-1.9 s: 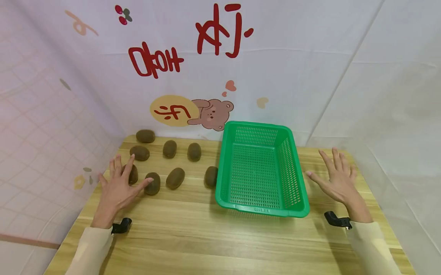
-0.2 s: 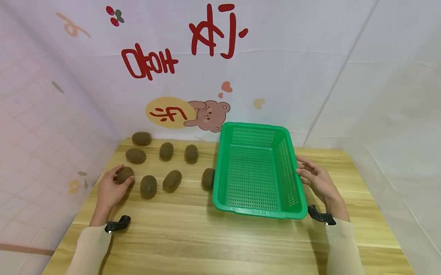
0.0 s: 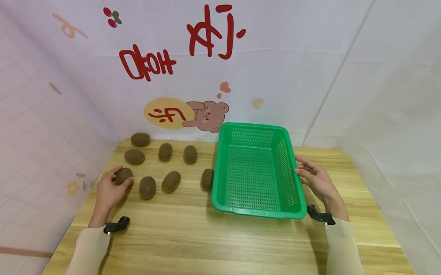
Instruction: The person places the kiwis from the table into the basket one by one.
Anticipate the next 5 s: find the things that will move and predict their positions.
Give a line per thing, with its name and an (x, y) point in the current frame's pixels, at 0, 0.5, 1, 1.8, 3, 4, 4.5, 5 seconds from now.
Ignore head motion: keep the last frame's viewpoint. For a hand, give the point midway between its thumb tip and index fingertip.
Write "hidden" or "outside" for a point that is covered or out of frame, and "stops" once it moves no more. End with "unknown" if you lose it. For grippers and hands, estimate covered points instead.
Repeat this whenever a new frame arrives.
brown kiwi: (123, 177) (122, 176) (127, 171) (152, 164) (190, 157) (221, 155) (238, 178) (277, 202)
left hand: (125, 172) (123, 172) (127, 167) (153, 161) (193, 154) (226, 153) (233, 153) (221, 152)

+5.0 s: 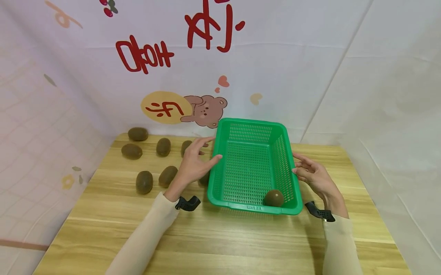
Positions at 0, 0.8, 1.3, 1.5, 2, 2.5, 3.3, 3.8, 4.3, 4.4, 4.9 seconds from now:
brown kiwi: (144, 182) (144, 182) (144, 182) (144, 182) (144, 182) (144, 182) (145, 180) (144, 178) (147, 172) (149, 171) (157, 165)
left hand: (218, 147) (194, 149) (176, 153) (170, 156) (158, 166) (149, 172) (147, 179) (147, 176) (150, 169) (151, 168) (159, 163)

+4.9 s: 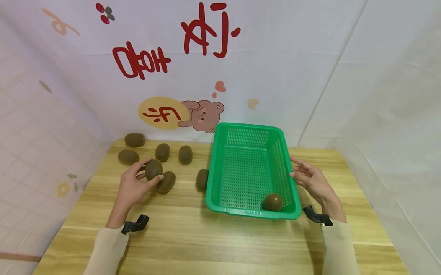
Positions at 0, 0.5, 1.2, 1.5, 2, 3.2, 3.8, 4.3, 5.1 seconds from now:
brown kiwi: (154, 170) (167, 165) (186, 156) (196, 151) (215, 148) (260, 183) stops
left hand: (156, 168) (170, 163) (190, 154) (200, 149) (219, 147) (216, 149) (200, 156) (183, 165) (171, 179)

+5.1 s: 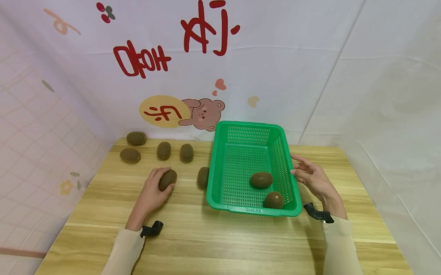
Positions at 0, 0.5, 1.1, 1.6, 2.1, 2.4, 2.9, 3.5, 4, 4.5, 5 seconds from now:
brown kiwi: (167, 180) (167, 180) (170, 177) (174, 173) (182, 167) (188, 162) (198, 155) (213, 151) (235, 175) (241, 196) (241, 196)
left hand: (172, 177) (172, 178) (174, 176) (179, 172) (187, 166) (192, 161) (203, 154) (217, 148) (225, 146) (220, 146) (210, 149)

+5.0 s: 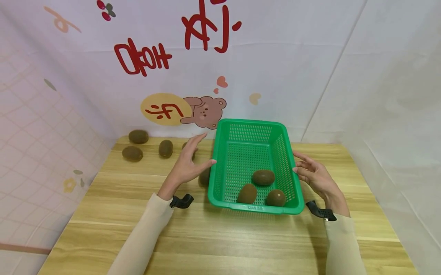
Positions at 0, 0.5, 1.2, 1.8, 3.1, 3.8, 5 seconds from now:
brown kiwi: (205, 176) (205, 176) (205, 176) (204, 177) (196, 161) (200, 153) (222, 152)
left hand: (211, 147) (204, 154) (206, 168) (210, 176) (201, 161) (205, 153) (229, 151)

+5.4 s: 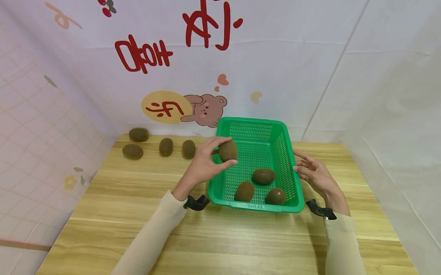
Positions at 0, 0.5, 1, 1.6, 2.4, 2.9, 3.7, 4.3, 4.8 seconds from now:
brown kiwi: (228, 151) (243, 167) (260, 151) stops
left hand: (235, 151) (233, 152) (226, 146) (214, 141) (200, 140) (193, 144) (192, 145) (196, 145) (198, 144)

